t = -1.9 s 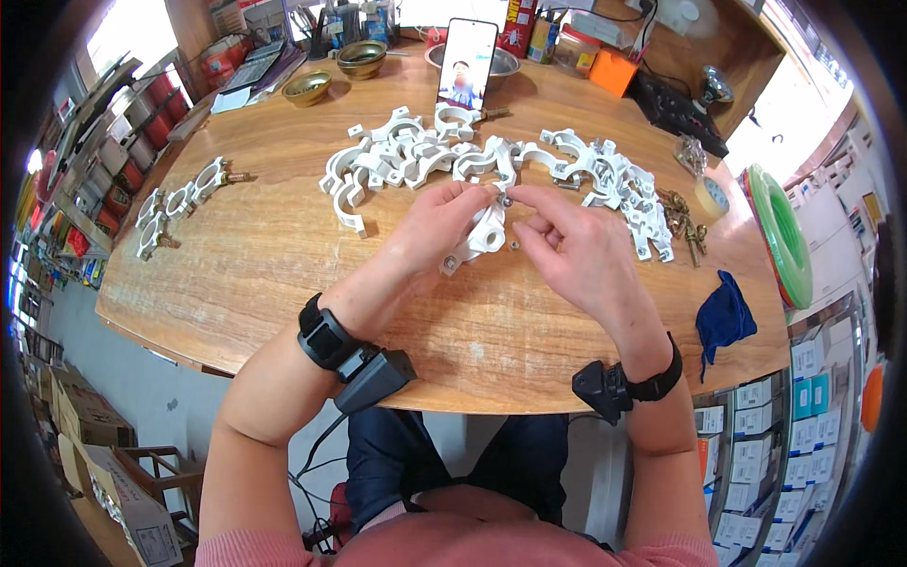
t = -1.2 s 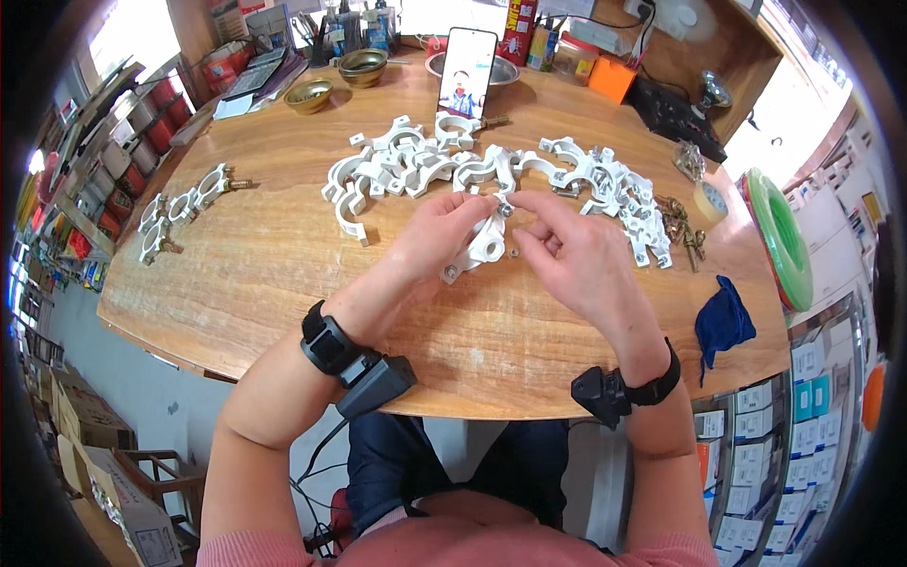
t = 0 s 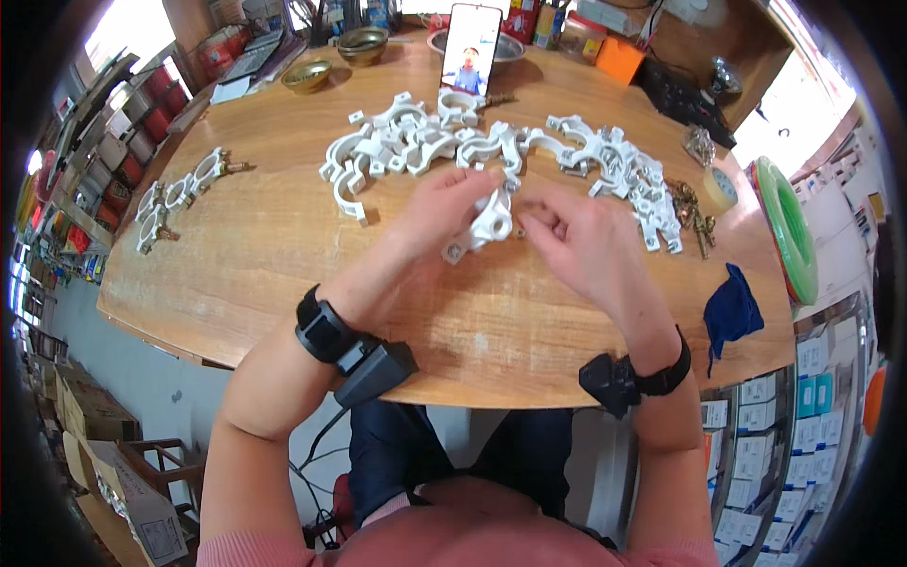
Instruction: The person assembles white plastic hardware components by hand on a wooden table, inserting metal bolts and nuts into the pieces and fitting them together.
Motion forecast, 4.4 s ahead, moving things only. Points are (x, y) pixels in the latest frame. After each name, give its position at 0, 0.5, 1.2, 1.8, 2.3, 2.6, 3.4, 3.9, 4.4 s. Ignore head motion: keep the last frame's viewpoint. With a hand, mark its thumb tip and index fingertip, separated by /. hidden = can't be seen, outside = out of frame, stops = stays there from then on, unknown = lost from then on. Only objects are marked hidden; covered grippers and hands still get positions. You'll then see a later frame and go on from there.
right hand: (530, 221)/(530, 197) (531, 220)/(528, 197) (529, 225)/(526, 207) (534, 213)/(528, 205) (529, 196)/(531, 180) (532, 191)/(533, 185) (533, 180)/(526, 196) (530, 181)/(527, 200) (559, 172)/(547, 191)

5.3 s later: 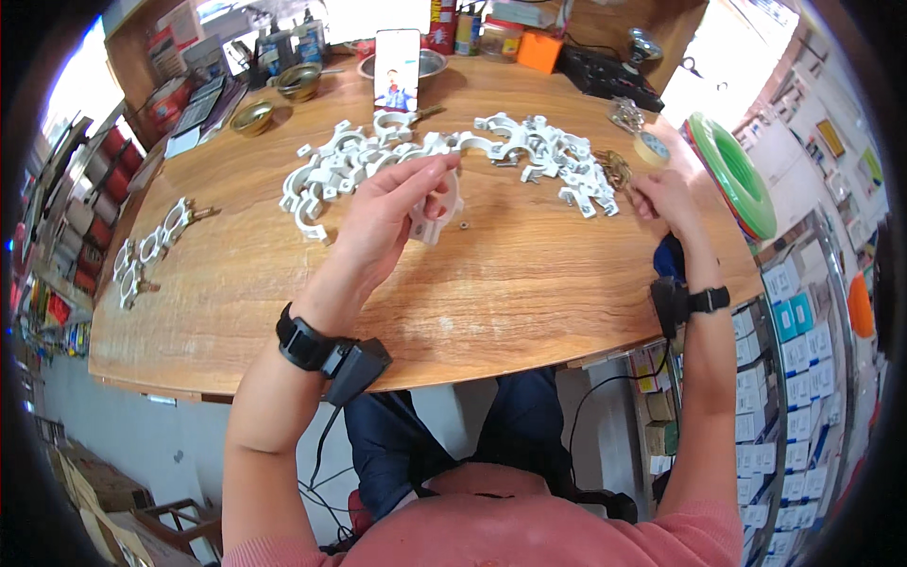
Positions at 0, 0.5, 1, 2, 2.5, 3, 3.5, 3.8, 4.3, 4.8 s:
white plastic ring pipe clamp: (437, 203) (400, 189) (408, 187) (389, 168) (385, 175) stops
brass expansion bolt: (625, 183) (437, 136) (444, 157) (470, 147) (469, 154) (453, 160) stops
left hand: (436, 167)/(456, 162) (396, 141)/(411, 128) (402, 150)/(417, 137) (363, 132)/(380, 136) (388, 148)/(400, 138) (384, 144)/(400, 144) (388, 148)/(402, 144) (391, 144)/(401, 156) (390, 146)/(406, 147) (386, 150)/(404, 149)
right hand: (632, 190)/(637, 203) (463, 159)/(472, 147) (469, 171)/(465, 162) (509, 143)/(501, 142) (498, 150)/(491, 140) (489, 153)/(477, 150) (485, 148)/(479, 166) (485, 150)/(478, 166) (489, 146)/(476, 160) (481, 157)/(475, 164)

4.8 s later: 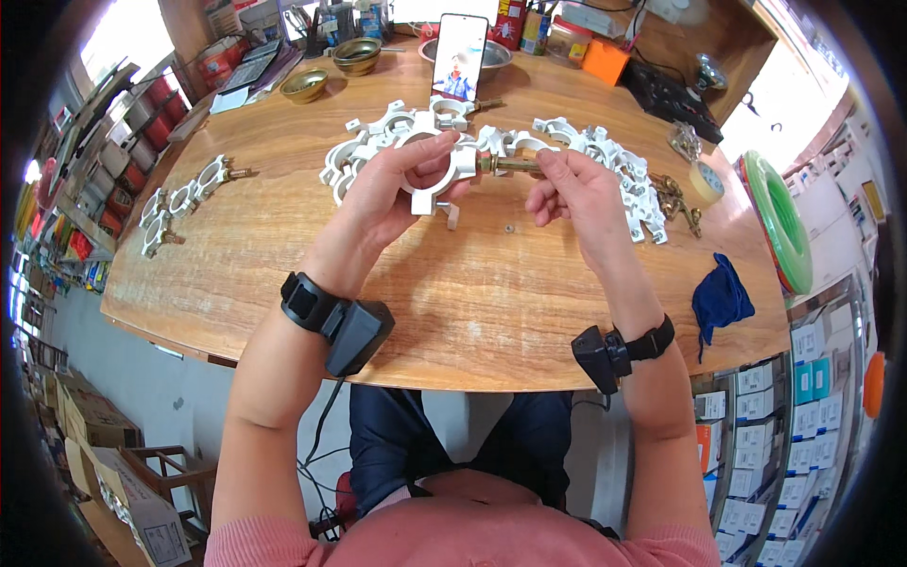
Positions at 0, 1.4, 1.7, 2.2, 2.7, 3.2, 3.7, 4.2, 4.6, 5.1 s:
white plastic ring pipe clamp: (429, 162) (415, 121) (427, 103) (485, 61) (427, 143) (423, 145) (422, 150) (414, 153) (420, 154) (456, 133)
brass expansion bolt: (512, 164) (509, 154) (505, 174) (537, 143) (514, 165) (505, 159) (501, 159) (494, 163) (493, 165) (540, 152)
left hand: (442, 136)/(460, 138) (468, 149)/(483, 134) (470, 152)/(483, 135) (435, 130)/(464, 106) (432, 118)/(466, 127) (411, 113)/(440, 119) (411, 123)/(430, 126) (405, 125)/(438, 136) (410, 125)/(445, 136) (447, 116)/(470, 132)
right hand: (540, 161)/(532, 167) (534, 165)/(524, 163) (508, 190)/(500, 188) (551, 166)/(519, 176) (530, 174)/(516, 177) (535, 168)/(527, 172) (522, 170)/(522, 169) (524, 160)/(514, 183) (519, 169)/(513, 189) (572, 152)/(545, 163)

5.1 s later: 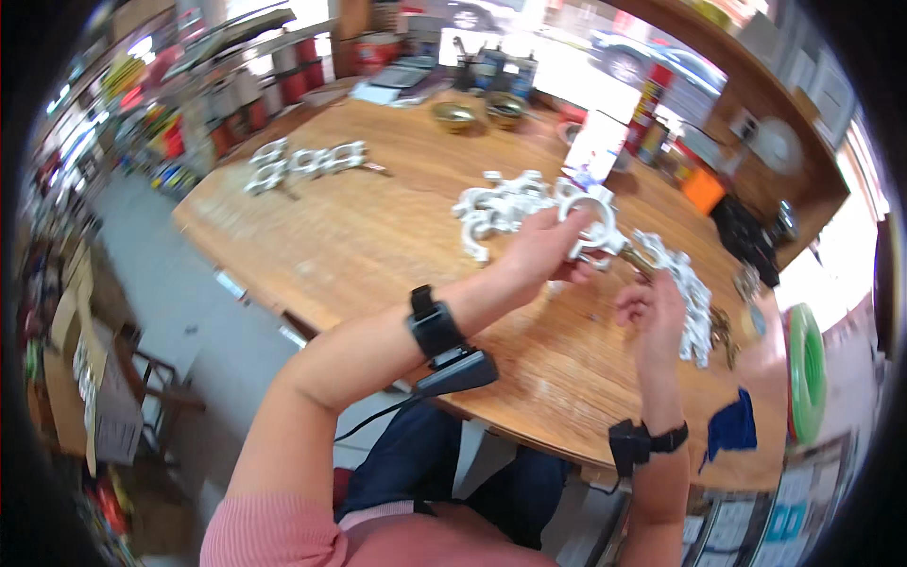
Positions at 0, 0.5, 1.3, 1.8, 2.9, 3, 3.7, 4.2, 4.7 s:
white plastic ring pipe clamp: (590, 227) (311, 172) (313, 156) stops
brass expansion bolt: (639, 262) (349, 194) hidden hidden hidden hidden hidden hidden hidden
white plastic clamp half with socket: hidden hidden hidden hidden (597, 225) (601, 232) (610, 269) (607, 263) (602, 258)
left hand: (588, 211)/(597, 228) (309, 158)/(317, 171) (298, 129)/(291, 133) (548, 165)/(535, 183) (587, 217)/(599, 218) (599, 227)/(622, 230) (612, 293)/(605, 226) (607, 296)/(604, 243) (603, 290)/(597, 241)
right hand: (663, 271)/(639, 272) (650, 267)/(618, 264) (612, 276)/(600, 278) (734, 256)/(714, 270) (595, 260)/(587, 254) (588, 271)/(580, 261) (629, 264)/(618, 264) (630, 263)/(620, 260) (636, 263)/(626, 254)

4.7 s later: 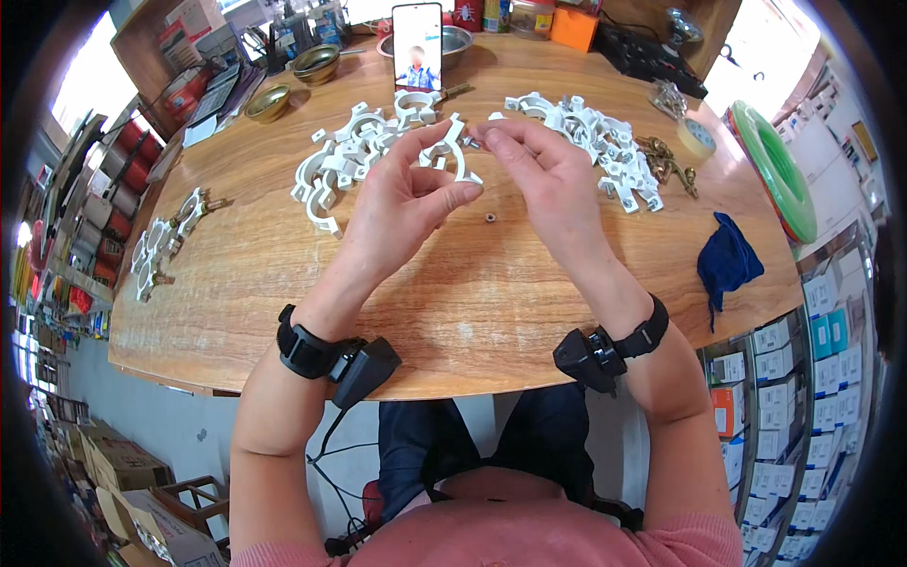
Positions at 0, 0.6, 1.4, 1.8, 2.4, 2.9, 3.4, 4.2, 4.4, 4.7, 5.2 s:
right hand: (495, 137)/(482, 132) (487, 146)/(475, 156) (503, 136)/(488, 129) (507, 135)/(492, 126) (510, 132)/(491, 124) (498, 142)/(480, 142) (515, 130)/(488, 132) (492, 142)/(470, 159) (494, 141)/(471, 160) (491, 142)/(468, 161) (492, 140)/(474, 148)

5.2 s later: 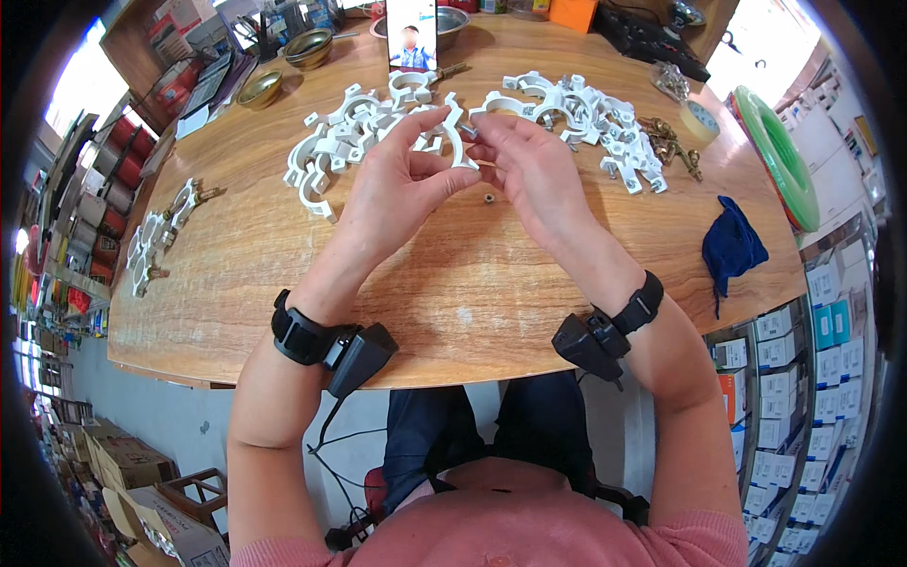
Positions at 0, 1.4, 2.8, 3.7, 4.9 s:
white plastic clamp half with socket: (458, 136) (413, 150) (436, 171) (404, 160) (427, 165)
small silver screw: (471, 133) (484, 179) hidden (492, 192) (492, 192)
left hand: (473, 178)/(446, 124) (439, 136)/(428, 112) (448, 138)/(478, 116) (380, 97)/(399, 103) (477, 172)/(459, 95)
right hand: (491, 118)/(472, 126) (495, 173)/(501, 165) (483, 128)/(463, 148) (481, 146)/(489, 155) (480, 126)/(477, 142)

